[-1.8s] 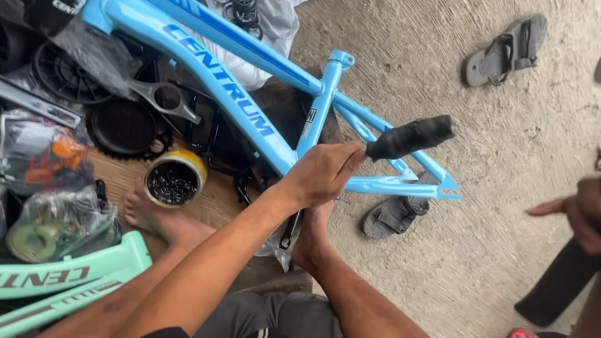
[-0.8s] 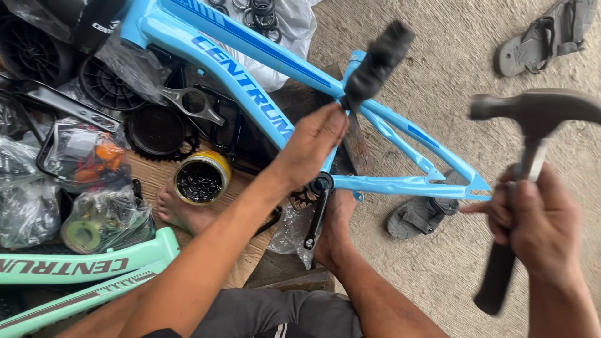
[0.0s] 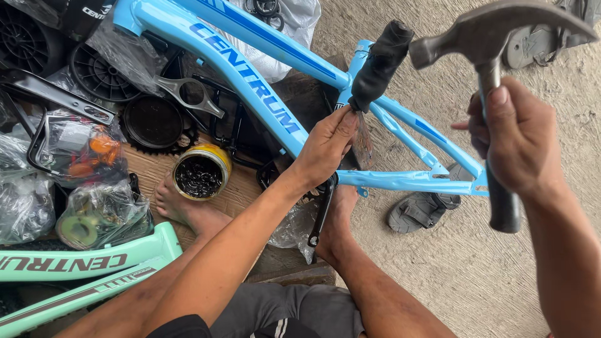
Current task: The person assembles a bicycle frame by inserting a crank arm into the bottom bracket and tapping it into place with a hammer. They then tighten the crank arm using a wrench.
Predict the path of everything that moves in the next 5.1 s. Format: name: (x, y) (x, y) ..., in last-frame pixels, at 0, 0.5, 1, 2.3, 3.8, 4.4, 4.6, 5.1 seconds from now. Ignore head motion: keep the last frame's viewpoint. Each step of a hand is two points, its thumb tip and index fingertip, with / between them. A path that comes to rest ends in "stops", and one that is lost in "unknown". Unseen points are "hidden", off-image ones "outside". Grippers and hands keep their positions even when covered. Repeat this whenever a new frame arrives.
claw hammer with black grip: (492, 94) (577, 115) outside (486, 85) (465, 174) (466, 173) (477, 160) (486, 157)
screwdriver with black taped handle: (366, 89) (382, 100) (386, 111) (363, 142) (297, 119) (345, 93) (352, 97) (365, 99)
left hand: (354, 117)/(370, 120) (363, 123)/(369, 139) (368, 134)/(380, 130) (351, 154)/(356, 167) (323, 129)/(312, 102) (365, 107)/(345, 81) (367, 107)/(348, 82) (381, 110)/(361, 87)
right hand: (342, 171)/(333, 182) (342, 170)/(330, 180) (337, 176)/(331, 182) (349, 173)/(335, 173) (461, 200)/(464, 174) (466, 200)/(474, 176) (472, 188)/(480, 160) (474, 175)/(481, 150)

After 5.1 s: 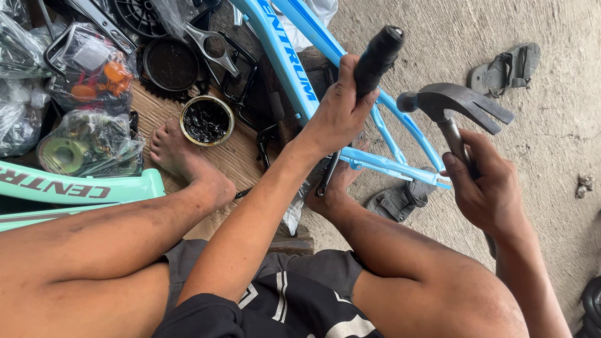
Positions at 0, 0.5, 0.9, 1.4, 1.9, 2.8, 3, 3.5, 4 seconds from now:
claw hammer with black grip: (456, 141) (458, 140) (453, 141) (459, 135) (486, 28) (477, 63) (506, 24) (516, 20) (452, 92)
screwdriver with black taped handle: (367, 78) (378, 85) (372, 75) (361, 79) (346, 109) (377, 132) (370, 120) (371, 125) (363, 117)
left hand: (378, 89)/(366, 67) (387, 94)/(375, 76) (381, 87)/(372, 65) (383, 88)/(374, 63) (367, 118)/(353, 121) (383, 139)/(378, 134) stops
right hand: (447, 155)/(452, 136) (448, 152)/(453, 133) (444, 153)/(448, 135) (453, 144)/(448, 125) (485, 34)/(477, 60) (490, 77)/(493, 87) (503, 56)/(502, 74) (499, 64)/(504, 78) (483, 101)/(492, 100)

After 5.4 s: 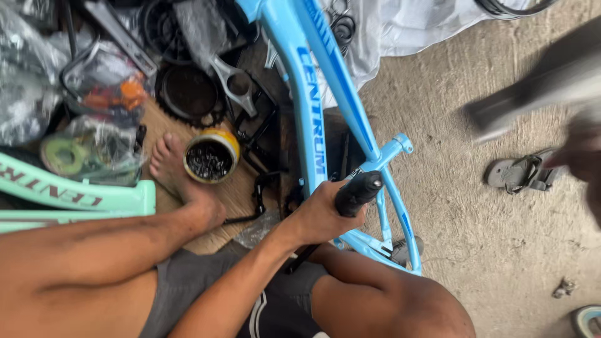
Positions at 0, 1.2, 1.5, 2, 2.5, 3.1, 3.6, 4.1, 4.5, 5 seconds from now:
claw hammer with black grip: (554, 99) (419, 204) (574, 93) outside (498, 154) (571, 123) (506, 257) (382, 320) (376, 307) (371, 308)
screwdriver with black taped handle: (349, 200) (342, 209) (344, 206) (349, 202) (354, 206) (353, 206) (325, 190) (372, 262) (342, 261) (329, 260)
left hand: (365, 218)/(361, 213) (362, 218)/(361, 212) (364, 215)/(361, 213) (365, 216)/(362, 214) (370, 220)/(368, 213) (372, 215)/(367, 211) (343, 202)/(337, 185) (372, 260)/(388, 257) (339, 273)/(355, 264) (326, 263)/(335, 259)
right hand: (494, 170)/(502, 162) (450, 229)/(463, 210) (526, 165)/(536, 158) (538, 169)/(545, 169) (504, 193)/(524, 197) (572, 178)/(582, 191) (510, 258)/(489, 268) (375, 324)/(361, 325) (368, 311)/(354, 310) (363, 312)/(353, 312)

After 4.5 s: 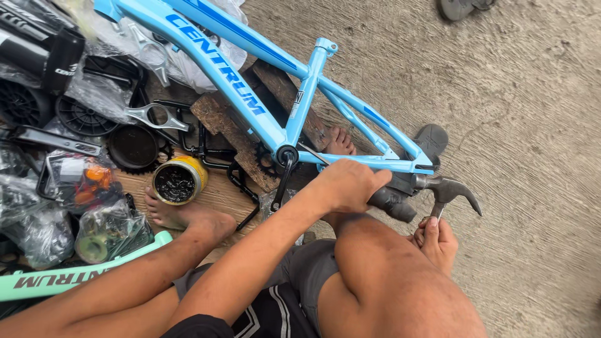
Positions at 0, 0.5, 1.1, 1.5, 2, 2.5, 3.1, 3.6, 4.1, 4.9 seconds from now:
claw hammer with black grip: (439, 211) (429, 214) (473, 285) (459, 272) (443, 248) (432, 238) (451, 218) (518, 240) (526, 234) (488, 213)
screwdriver with black taped handle: (362, 188) (352, 196) (348, 187) (347, 179) (343, 168) (350, 162) (350, 153) (351, 154) (351, 148) (354, 141)
left hand: (368, 200)/(376, 183) (351, 200)/(357, 191) (350, 191)/(349, 181) (350, 180)/(349, 170) (351, 168)/(345, 161) (357, 162)/(352, 154) (357, 156)/(354, 143) (360, 155)/(354, 145) (356, 151)/(353, 139) (361, 142)/(357, 133)
right hand: (433, 219)/(420, 227) (423, 222)/(415, 229) (478, 293)/(439, 272) (435, 260)/(417, 251) (453, 263)/(423, 244) (438, 254)/(409, 243) (429, 221)/(418, 214) (542, 258)/(491, 234) (538, 252)/(504, 222) (500, 221)/(464, 213)

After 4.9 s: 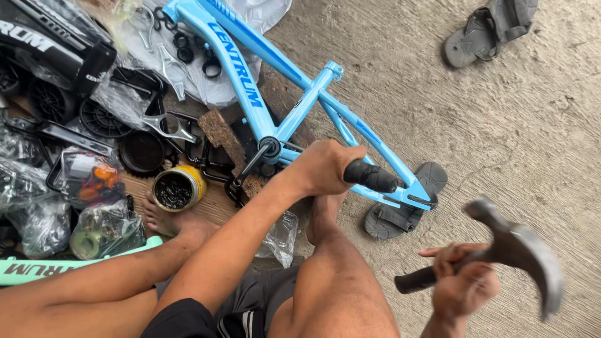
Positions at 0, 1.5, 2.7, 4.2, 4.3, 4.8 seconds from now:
claw hammer with black grip: (479, 258) (463, 223) (495, 230) (442, 220) (439, 216) (485, 213)
screwdriver with black taped handle: (350, 170) (343, 156) (344, 153) (348, 157) (347, 152) (338, 140)
left hand: (357, 171)/(354, 162) (355, 162)/(349, 153) (354, 160)/(348, 149) (358, 162)/(352, 151) (356, 157)/(352, 145) (351, 148)/(344, 140)
right hand: (490, 267)/(456, 256) (451, 230)/(437, 236) (514, 248)/(466, 240) (453, 231)/(427, 238) (450, 227)/(424, 236) (493, 228)/(463, 226)

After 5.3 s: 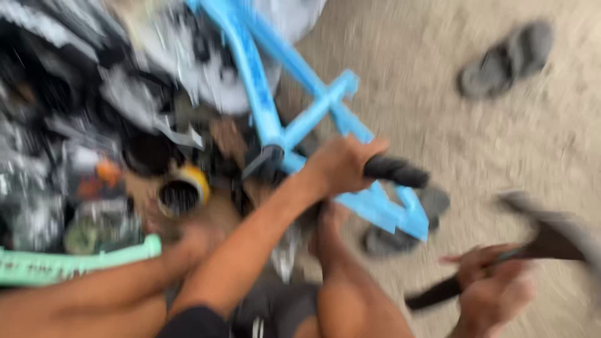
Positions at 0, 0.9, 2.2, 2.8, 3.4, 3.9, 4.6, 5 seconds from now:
light blue Centrum bicycle frame: (300, 108) (300, 108) (290, 133) (301, 132) (286, 131) (292, 134) (295, 138) (301, 140)
claw hammer with black grip: (507, 255) (429, 206) (429, 186) stops
screwdriver with black taped handle: (372, 166) (387, 132) (359, 115) stops
left hand: (377, 168)/(375, 157) (386, 146)/(390, 131) (355, 72)/(341, 73) (353, 85)/(340, 79) (318, 58)/(302, 65) (314, 60)/(304, 65) (202, 70)/(208, 81) (215, 82)/(215, 89)
right hand: (526, 265)/(474, 267) (424, 218)/(432, 214) (366, 197)/(363, 189) (364, 192)/(358, 184) (368, 167)/(358, 167) (372, 174)/(363, 176) (414, 176)/(414, 141) (413, 178)/(407, 163)

